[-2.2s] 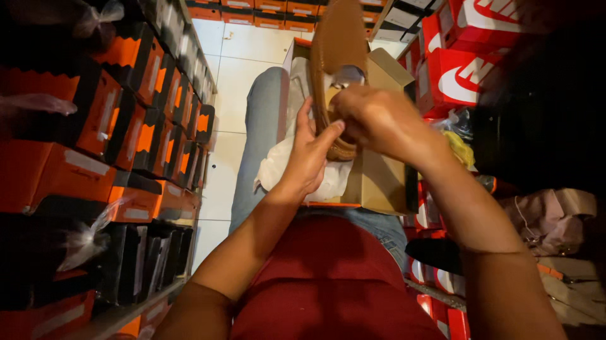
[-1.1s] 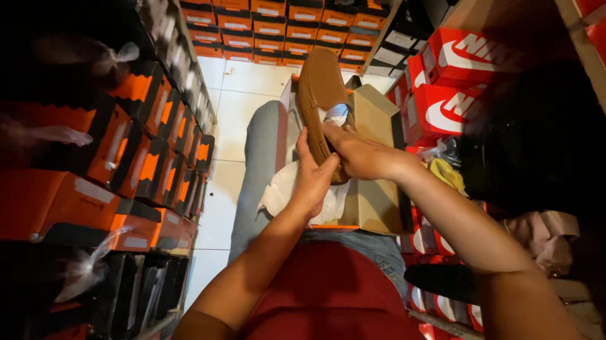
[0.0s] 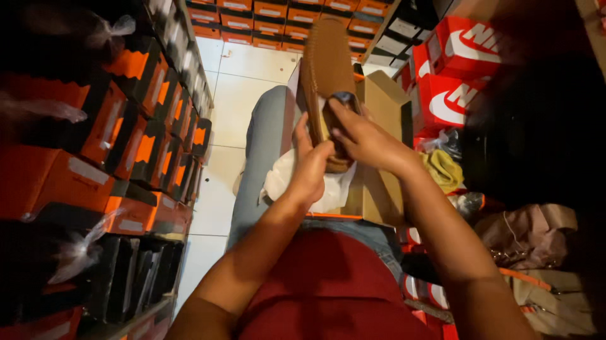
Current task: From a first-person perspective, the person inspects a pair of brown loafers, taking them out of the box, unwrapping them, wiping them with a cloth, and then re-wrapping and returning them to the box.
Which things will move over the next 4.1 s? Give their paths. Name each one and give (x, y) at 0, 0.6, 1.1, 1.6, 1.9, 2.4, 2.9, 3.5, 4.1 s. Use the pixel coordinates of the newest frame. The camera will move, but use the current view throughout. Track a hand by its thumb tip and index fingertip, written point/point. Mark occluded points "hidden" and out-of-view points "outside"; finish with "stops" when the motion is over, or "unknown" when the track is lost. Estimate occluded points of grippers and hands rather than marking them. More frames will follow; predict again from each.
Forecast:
brown leather loafer: (329, 90) (419, 142) (387, 140) (368, 145) (365, 144) (360, 145) (360, 135) (351, 137) (351, 132)
crumpled paper shoe stuffing: (339, 101) hidden hidden hidden hidden (352, 161) (358, 155) (356, 146) hidden
left hand: (335, 157)/(307, 118) (371, 172)/(372, 146) (384, 160)/(365, 143) (359, 164)/(373, 100) (356, 155)/(370, 109) (337, 149)/(358, 112) (333, 145)/(343, 113) (332, 146)/(335, 119) (331, 141)/(337, 112)
right hand: (335, 138)/(330, 105) (442, 116)/(443, 116) (398, 124)/(414, 104) (397, 120)/(390, 117) (380, 134)/(394, 126) (363, 163)/(378, 122) (354, 196)/(348, 188) (349, 188)/(346, 173) (347, 192)/(347, 177)

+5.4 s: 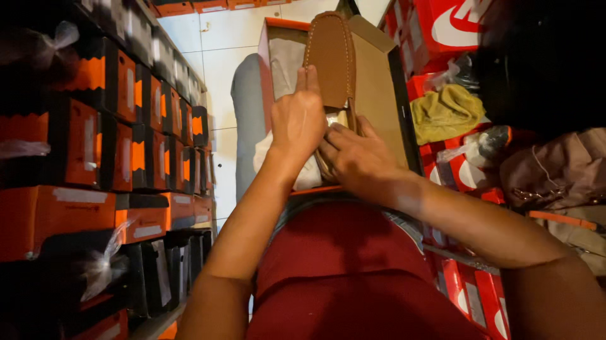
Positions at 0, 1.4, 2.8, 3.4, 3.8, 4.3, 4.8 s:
brown leather loafer: (331, 93) (334, 93) (330, 85) (327, 88) (322, 85) (338, 84) (424, 92)
crumpled paper shoe stuffing: (336, 119) (335, 112) hidden hidden hidden hidden (417, 99)
left hand: (310, 110)/(312, 70) (319, 113)/(313, 75) (315, 116)/(311, 67) (312, 116)/(303, 65) (307, 96)/(298, 74) (308, 109)/(319, 73) (261, 160)/(259, 128)
right hand: (331, 165)/(321, 147) (336, 157)/(330, 136) (326, 152)/(320, 122) (371, 114)/(366, 91) (339, 131)/(342, 98) (383, 68)/(384, 41) (477, 46)/(457, 44)

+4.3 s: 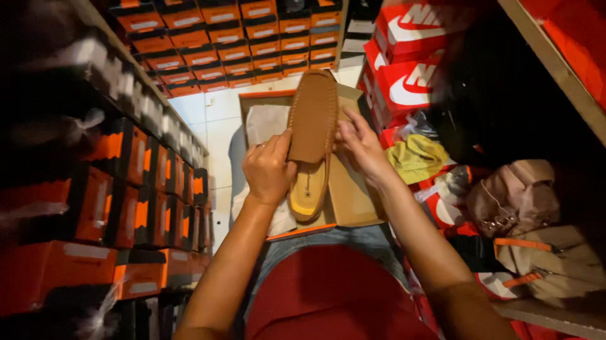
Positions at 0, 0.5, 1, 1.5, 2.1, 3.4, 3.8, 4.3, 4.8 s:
brown leather loafer: (312, 142) (386, 144) (416, 157) (391, 134) (318, 128) (324, 121) (323, 112) (316, 115) (305, 94)
yellow cloth: (417, 158) (417, 158) (417, 158) (417, 158) (417, 158) (373, 162) (357, 94) (348, 117) (325, 164)
white shoe wrapping sleeve: (276, 213) (276, 213) (290, 186) (270, 184) stops
crumpled paper shoe stuffing: hidden (382, 149) (430, 154) hidden hidden hidden hidden hidden hidden
left hand: (289, 163)/(294, 135) (248, 206)/(246, 180) (322, 225)/(320, 210) (339, 201)/(342, 177) (289, 143)/(295, 135) (311, 130)/(321, 132) (320, 146)/(335, 173) (318, 151)/(334, 179) (285, 122)/(296, 119)
right hand: (344, 128)/(345, 108) (416, 108)/(406, 106) (451, 130)/(441, 122) (431, 105)/(418, 104) (344, 141)/(368, 119) (392, 184)/(391, 183) (352, 111)/(368, 67) (351, 77)/(367, 35) (329, 153)/(345, 123)

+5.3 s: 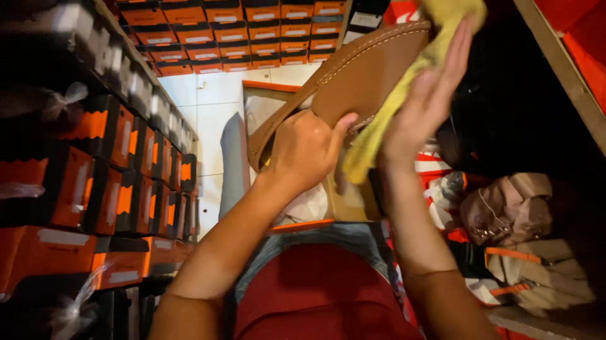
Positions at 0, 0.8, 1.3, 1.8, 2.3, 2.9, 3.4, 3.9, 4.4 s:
brown leather loafer: (346, 94) (334, 86) (291, 86) (324, 129) (326, 145) (341, 155) (332, 158) (382, 152) (321, 118)
yellow cloth: (407, 85) (389, 133) (330, 150) (343, 140) (344, 150) (377, 126) (372, 132) (436, 155) (337, 197)
left hand: (354, 129)/(326, 147) (344, 124)/(309, 118) (296, 75)/(253, 82) (327, 139)/(300, 96) (335, 148)/(324, 112) (337, 151)/(329, 119) (341, 152)/(331, 114) (354, 156)/(351, 109) (279, 100)/(296, 94)
right hand: (433, 74)/(456, 35) (423, 92)/(425, 61) (345, 174)/(352, 142) (349, 107)/(355, 62) (352, 119)/(369, 77) (381, 83)/(374, 63) (366, 125)/(374, 80) (463, 82)/(450, 60) (347, 206)/(344, 179)

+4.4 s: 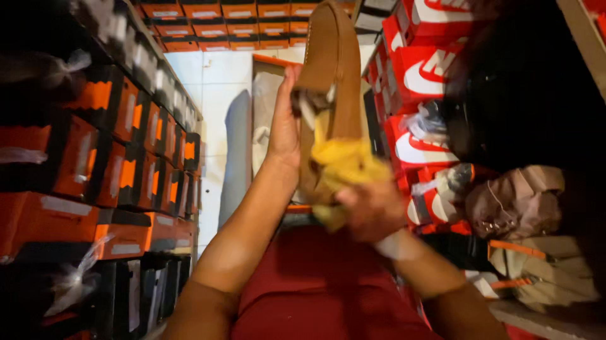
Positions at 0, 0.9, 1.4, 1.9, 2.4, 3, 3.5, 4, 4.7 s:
brown leather loafer: (331, 99) (338, 120) (332, 122) (349, 136) (335, 120) (279, 76) (426, 38) (434, 6) hidden
yellow cloth: (346, 175) (366, 138) (356, 142) (381, 112) (369, 113) (330, 198) (387, 163) (386, 56) (390, 76)
white shoe wrapping sleeve: (262, 149) (262, 149) (262, 149) (262, 149) (262, 149) (262, 149) (262, 149) (262, 149) (287, 157)
crumpled paper shoe stuffing: (317, 102) hidden hidden hidden hidden (288, 109) (435, 41) hidden hidden
left hand: (289, 77)/(307, 73) (345, 127)/(303, 75) (313, 116)/(304, 78) (330, 126)/(318, 86) (321, 123)/(305, 84) (242, 84)/(220, 58) (330, 117)/(329, 87) (212, 124)/(221, 110) (303, 210)/(306, 190)
right hand: (352, 191)/(351, 164) (389, 147)/(381, 108) (363, 149)/(347, 112) (366, 127)/(354, 83) (342, 131)/(338, 86) (352, 183)/(344, 160) (440, 116)/(401, 108) (451, 16)/(425, 33) (436, 36)/(419, 35)

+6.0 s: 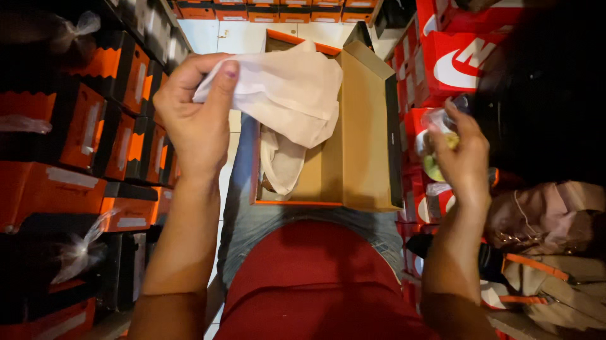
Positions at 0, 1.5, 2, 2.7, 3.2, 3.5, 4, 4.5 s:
white shoe wrapping sleeve: (279, 93) (225, 164) (316, 121) (303, 125) (320, 136) (315, 134) (304, 108) (298, 60)
left hand: (234, 71)/(235, 71) (75, 82)/(102, 132) (220, 105)/(239, 87) (256, 138)/(252, 107) (243, 133)/(242, 100) (251, 141)/(254, 106) (223, 110)/(199, 78) (292, 110)/(288, 82)
right hand: (430, 134)/(444, 115) (335, 181)/(335, 155) (415, 117)/(406, 114) (388, 153)/(393, 130) (418, 161)/(419, 150) (405, 118)/(406, 103) (318, 20)/(327, 20) outside

